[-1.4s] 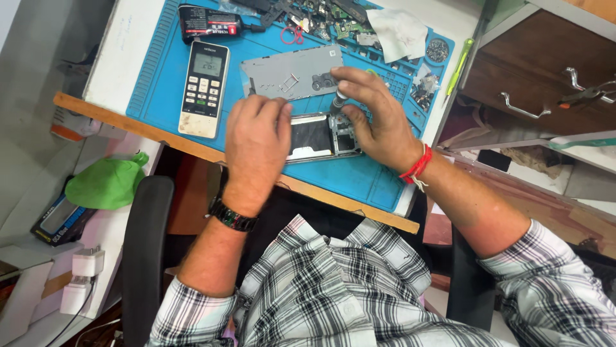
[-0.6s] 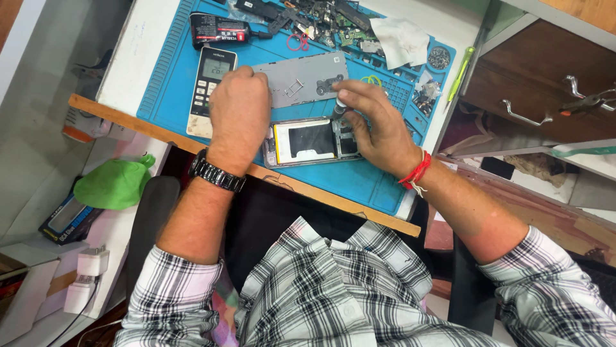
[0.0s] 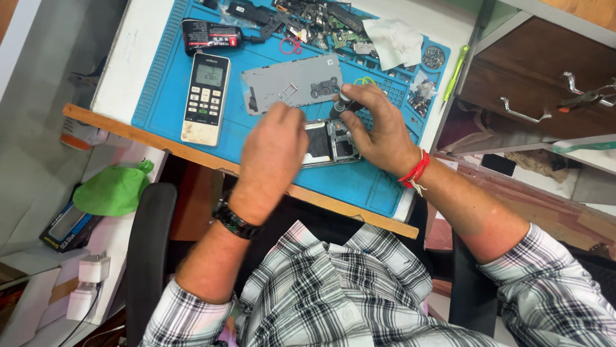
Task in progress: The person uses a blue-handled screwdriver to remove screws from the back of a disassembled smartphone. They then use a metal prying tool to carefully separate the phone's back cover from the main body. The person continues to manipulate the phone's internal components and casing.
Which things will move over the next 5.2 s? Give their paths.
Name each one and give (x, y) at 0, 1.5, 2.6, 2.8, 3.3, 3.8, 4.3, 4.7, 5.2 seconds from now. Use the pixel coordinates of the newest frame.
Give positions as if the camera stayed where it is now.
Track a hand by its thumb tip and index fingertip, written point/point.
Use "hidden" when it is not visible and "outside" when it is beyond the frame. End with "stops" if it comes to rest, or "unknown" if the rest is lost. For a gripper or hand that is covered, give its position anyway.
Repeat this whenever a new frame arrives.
blue-grey precision screwdriver: (341, 105) (349, 108) (341, 139) (339, 141) (341, 121) (334, 123) (333, 126) (353, 113) (353, 127)
left hand: (302, 127)/(298, 122) (316, 154)/(325, 140) (267, 131)/(248, 111) (247, 112)/(239, 106) (255, 112)/(257, 107) (315, 151)/(311, 144) (320, 157)/(316, 150) stops
right hand: (342, 115)/(344, 87) (341, 128)/(364, 78) (332, 153)/(336, 124) (332, 152)/(334, 125) (338, 132)/(339, 106) (337, 135)/(336, 109) (337, 137)/(333, 109) (343, 138)/(370, 85) (345, 150)/(369, 99)

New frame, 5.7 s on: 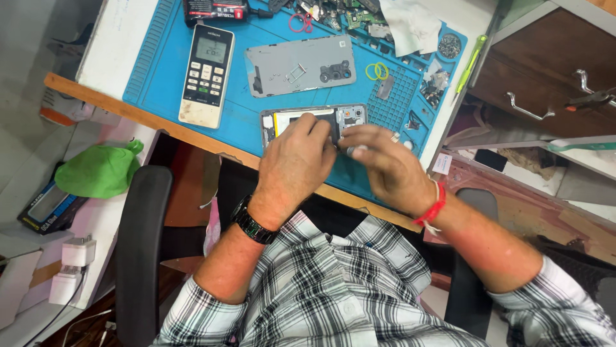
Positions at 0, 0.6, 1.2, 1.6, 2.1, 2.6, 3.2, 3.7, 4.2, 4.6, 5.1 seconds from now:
blue-grey precision screwdriver: (353, 151) (356, 142) (357, 141) (359, 140) (406, 115) (409, 111) (422, 103) (409, 109) (407, 109) (391, 116) (390, 119)
left hand: (329, 144)/(321, 139) (329, 145)/(320, 138) (331, 142)/(322, 137) (331, 144)/(323, 138) (331, 143)/(322, 138) (351, 142)/(346, 137) (355, 156)/(359, 146) (353, 150)/(357, 138) (347, 163)/(355, 149) (346, 156)/(357, 144) (350, 152)/(353, 142)
right hand: (355, 156)/(355, 142) (358, 149)/(361, 128) (359, 149)/(364, 128) (361, 148)/(366, 125) (393, 129)/(441, 86) (394, 128)/(443, 92) (406, 119)/(461, 83) (394, 125)/(447, 85) (390, 128)/(440, 86) (378, 137)/(420, 92) (377, 137)/(418, 97)

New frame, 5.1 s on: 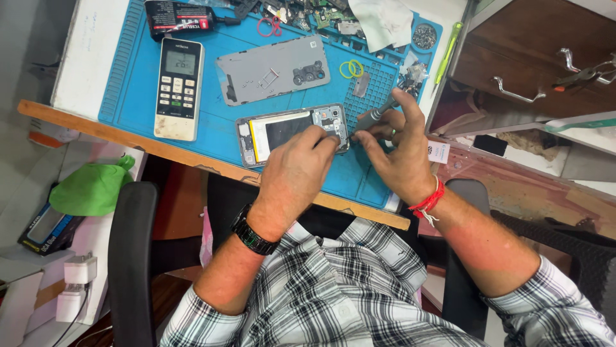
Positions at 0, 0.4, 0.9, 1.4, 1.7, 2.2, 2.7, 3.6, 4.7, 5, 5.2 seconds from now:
blue-grey precision screwdriver: (372, 116) (355, 140) (357, 134) (358, 130) (361, 127) (360, 130) (361, 129) (362, 122) (379, 95) stops
left hand: (333, 153)/(335, 142) (334, 169)/(336, 162) (334, 174)/(338, 165) (336, 174)/(339, 167) (337, 189)/(333, 185) (303, 165)/(296, 166) (271, 72)/(272, 72) (334, 119)/(326, 115) (325, 134)/(329, 123) (328, 140)/(334, 128) (327, 140)/(335, 126)
right hand: (362, 135)/(397, 92) (367, 144)/(361, 130) (365, 137)/(370, 119) (366, 136)/(367, 116) (365, 136)/(371, 112) (361, 139)/(368, 115) (359, 144)/(370, 112) (361, 137)/(377, 99) (371, 113)/(413, 71) stops

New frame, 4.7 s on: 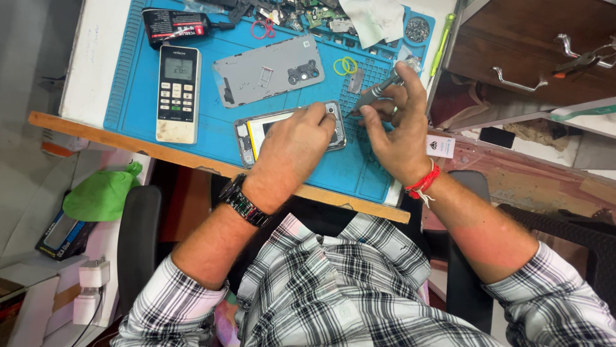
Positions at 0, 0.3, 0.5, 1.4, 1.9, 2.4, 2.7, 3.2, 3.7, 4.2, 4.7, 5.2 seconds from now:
blue-grey precision screwdriver: (373, 93) (374, 93) (374, 94) (349, 114) (352, 112) (357, 106) (352, 105) (350, 103) (350, 101) (359, 87) (354, 86) (338, 105)
left hand: (322, 134)/(325, 123) (324, 140)/(330, 128) (324, 140)/(331, 125) (280, 127)/(277, 116) (248, 86)/(244, 84) (255, 93)/(251, 88) (312, 128)/(314, 119) (320, 132)/(322, 124) (315, 129)/(317, 114) (318, 134)/(326, 119) (314, 131)/(322, 118) (313, 124)/(314, 112)
right hand: (367, 112)/(404, 67) (367, 111)/(403, 69) (367, 111)/(404, 69) (357, 125)/(361, 101) (349, 119)/(353, 95) (358, 113)/(364, 89) (354, 112)/(360, 86) (353, 113)/(359, 82) (354, 112)/(360, 79) (348, 109)/(379, 55) (347, 109)/(379, 58) (343, 118)/(350, 84)

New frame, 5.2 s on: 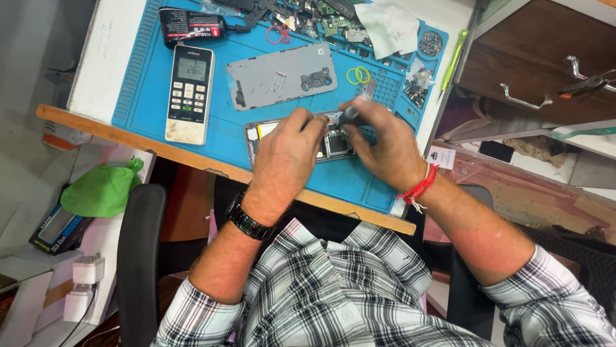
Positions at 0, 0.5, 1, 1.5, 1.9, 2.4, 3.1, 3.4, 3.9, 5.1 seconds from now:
blue-grey precision screwdriver: (348, 115) (345, 125) (346, 119) (344, 120) (346, 114) (366, 91) (382, 88) (385, 114) (370, 123) (359, 151)
left hand: (322, 132)/(324, 120) (252, 98)/(233, 71) (250, 89)/(252, 83) (314, 113)/(306, 109) (320, 137)/(310, 131) (334, 153)/(326, 149) (337, 162)/(339, 152) (333, 167)/(342, 154) (335, 172)/(341, 159) (300, 139)/(297, 133)
right hand: (352, 128)/(362, 96) (349, 129)/(346, 109) (352, 126)/(351, 109) (351, 125)/(352, 108) (351, 123)/(353, 100) (356, 109)/(388, 66) (372, 109)/(415, 64) (374, 134)/(413, 85) (363, 144)/(387, 95) (362, 158)/(362, 143)

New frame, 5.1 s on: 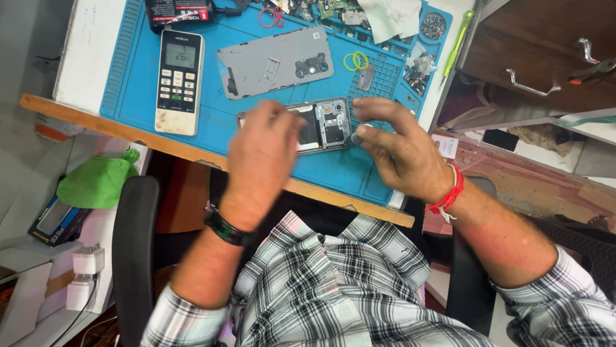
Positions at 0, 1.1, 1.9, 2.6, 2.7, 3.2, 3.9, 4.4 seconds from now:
blue-grey precision screwdriver: (357, 138) (357, 136) (366, 111) (386, 78) (385, 77) (388, 74) (394, 106) (387, 111)
left hand: (296, 125)/(294, 119) (265, 74)/(253, 68) (322, 111)/(323, 106) (319, 108)/(329, 96) (321, 108)/(329, 97) (325, 92)/(321, 89) (342, 138)/(349, 148) (340, 136)/(349, 146)
right hand: (361, 146)/(360, 129) (363, 144)/(361, 123) (368, 124)/(383, 80) (383, 91)/(419, 43) (381, 91)/(417, 43) (387, 83)/(426, 37) (375, 127)/(440, 73) (371, 131)/(433, 83)

